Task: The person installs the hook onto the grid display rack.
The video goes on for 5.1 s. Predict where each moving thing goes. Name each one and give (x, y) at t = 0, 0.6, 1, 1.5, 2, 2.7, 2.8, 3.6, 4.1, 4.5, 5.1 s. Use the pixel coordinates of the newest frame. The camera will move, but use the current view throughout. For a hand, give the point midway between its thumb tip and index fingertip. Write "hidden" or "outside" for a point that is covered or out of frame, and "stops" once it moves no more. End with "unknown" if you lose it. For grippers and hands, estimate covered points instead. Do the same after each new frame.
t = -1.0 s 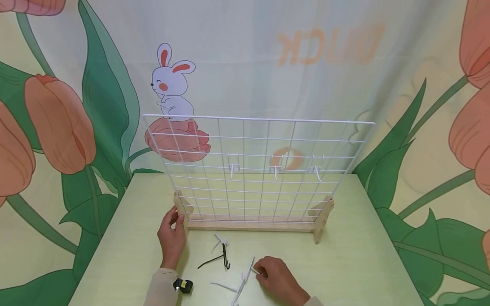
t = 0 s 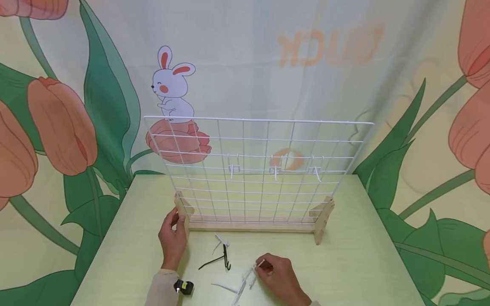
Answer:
white metal hook: (253, 272) (250, 262) (253, 251) (252, 230) (241, 213) (219, 187) (213, 182) (198, 163) (191, 158) (193, 159) (193, 166)
right hand: (255, 257) (252, 251) (255, 240) (254, 223) (245, 210) (223, 187) (218, 182) (197, 167) (188, 164) (187, 166) (187, 173)

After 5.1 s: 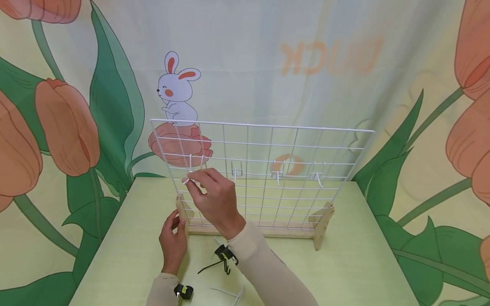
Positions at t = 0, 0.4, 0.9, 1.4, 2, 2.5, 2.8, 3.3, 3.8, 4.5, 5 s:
right hand: (191, 176) (193, 179) (201, 191) (215, 217) (231, 267) (237, 280) (240, 286) (240, 288) (239, 290) (239, 286) (243, 282)

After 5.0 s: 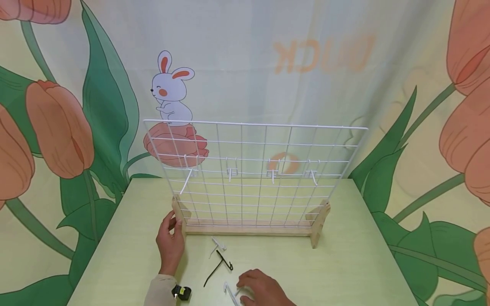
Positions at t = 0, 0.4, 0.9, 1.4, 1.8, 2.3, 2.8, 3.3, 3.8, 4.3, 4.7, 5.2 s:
white metal hook: (233, 294) (235, 296) (235, 294) (239, 290) (244, 291) (248, 277) (261, 243) (269, 226) (278, 214) (287, 203) (293, 197) (291, 199)
right hand: (241, 281) (242, 280) (243, 283) (243, 277) (243, 271) (249, 259) (262, 235) (270, 220) (278, 207) (287, 199) (290, 195) (287, 200)

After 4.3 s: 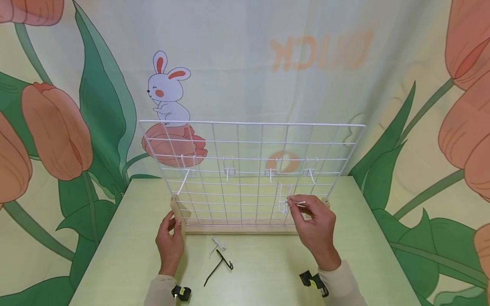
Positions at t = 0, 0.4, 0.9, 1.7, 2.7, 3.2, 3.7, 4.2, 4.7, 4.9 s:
right hand: (285, 198) (289, 194) (285, 199) (284, 208) (265, 229) (245, 241) (231, 251) (226, 258) (229, 261) (231, 262)

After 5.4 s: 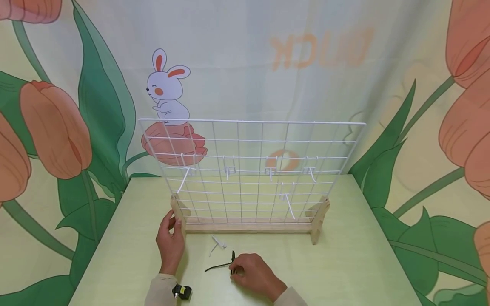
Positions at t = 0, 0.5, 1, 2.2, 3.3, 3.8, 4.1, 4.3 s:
black metal hook: (230, 264) (228, 263) (233, 267) (238, 272) (226, 277) stops
right hand: (232, 264) (230, 266) (235, 259) (237, 269) (228, 275) (234, 265) stops

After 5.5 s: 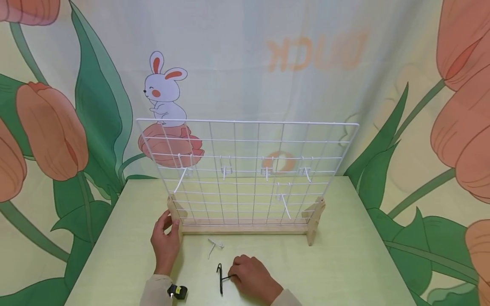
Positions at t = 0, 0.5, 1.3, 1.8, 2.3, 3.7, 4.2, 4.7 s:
black metal hook: (223, 279) (225, 276) (232, 275) (232, 254) (238, 225) (246, 193) (246, 196) (245, 199)
right hand: (231, 267) (232, 265) (232, 260) (234, 241) (240, 219) (243, 199) (243, 204) (244, 209)

